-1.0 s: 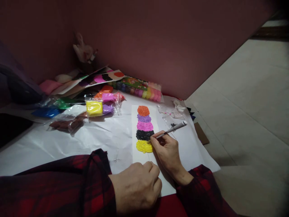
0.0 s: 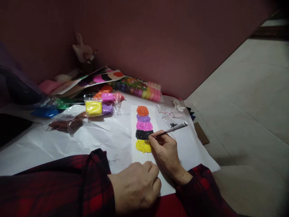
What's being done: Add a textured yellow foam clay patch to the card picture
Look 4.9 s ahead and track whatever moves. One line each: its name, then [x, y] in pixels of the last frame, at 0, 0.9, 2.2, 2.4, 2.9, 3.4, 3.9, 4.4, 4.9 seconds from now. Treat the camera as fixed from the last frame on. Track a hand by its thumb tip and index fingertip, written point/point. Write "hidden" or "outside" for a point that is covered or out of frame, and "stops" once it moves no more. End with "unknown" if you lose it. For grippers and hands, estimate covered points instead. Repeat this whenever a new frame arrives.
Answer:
metal fork with striped handle: [166, 132] [169, 138] [171, 145] [172, 144] [175, 141] [176, 142] [176, 141] [178, 141] [182, 141]
right hand: [150, 136]/[151, 139] [151, 138]/[148, 139] [154, 147]/[155, 150] [155, 147]/[156, 150] [160, 146]/[160, 149] [159, 146]/[159, 148] [161, 145]/[160, 147] [161, 143]/[161, 145] [162, 140]/[163, 142]

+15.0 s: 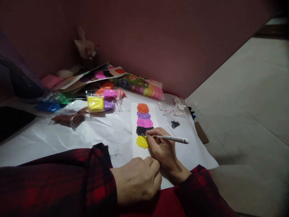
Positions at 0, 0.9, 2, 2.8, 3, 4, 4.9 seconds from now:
metal fork with striped handle: [164, 137] [164, 138] [181, 142] [175, 141] [176, 140] [177, 139] [178, 138]
right hand: [150, 135]/[147, 134] [149, 135]/[146, 135] [163, 143]/[162, 143] [158, 143]/[158, 144] [159, 143]/[159, 144] [160, 141]/[160, 142] [161, 142]/[161, 142]

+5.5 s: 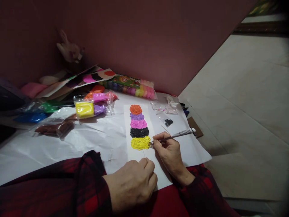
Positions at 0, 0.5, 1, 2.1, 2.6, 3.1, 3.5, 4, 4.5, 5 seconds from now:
right hand: [155, 140]/[154, 140] [154, 140]/[154, 140] [157, 139]/[156, 139] [155, 144]/[154, 145] [157, 143]/[156, 143] [156, 145]/[155, 145] [152, 146]/[153, 146] [157, 143]/[156, 144] [157, 140]/[157, 140] [156, 138]/[156, 138]

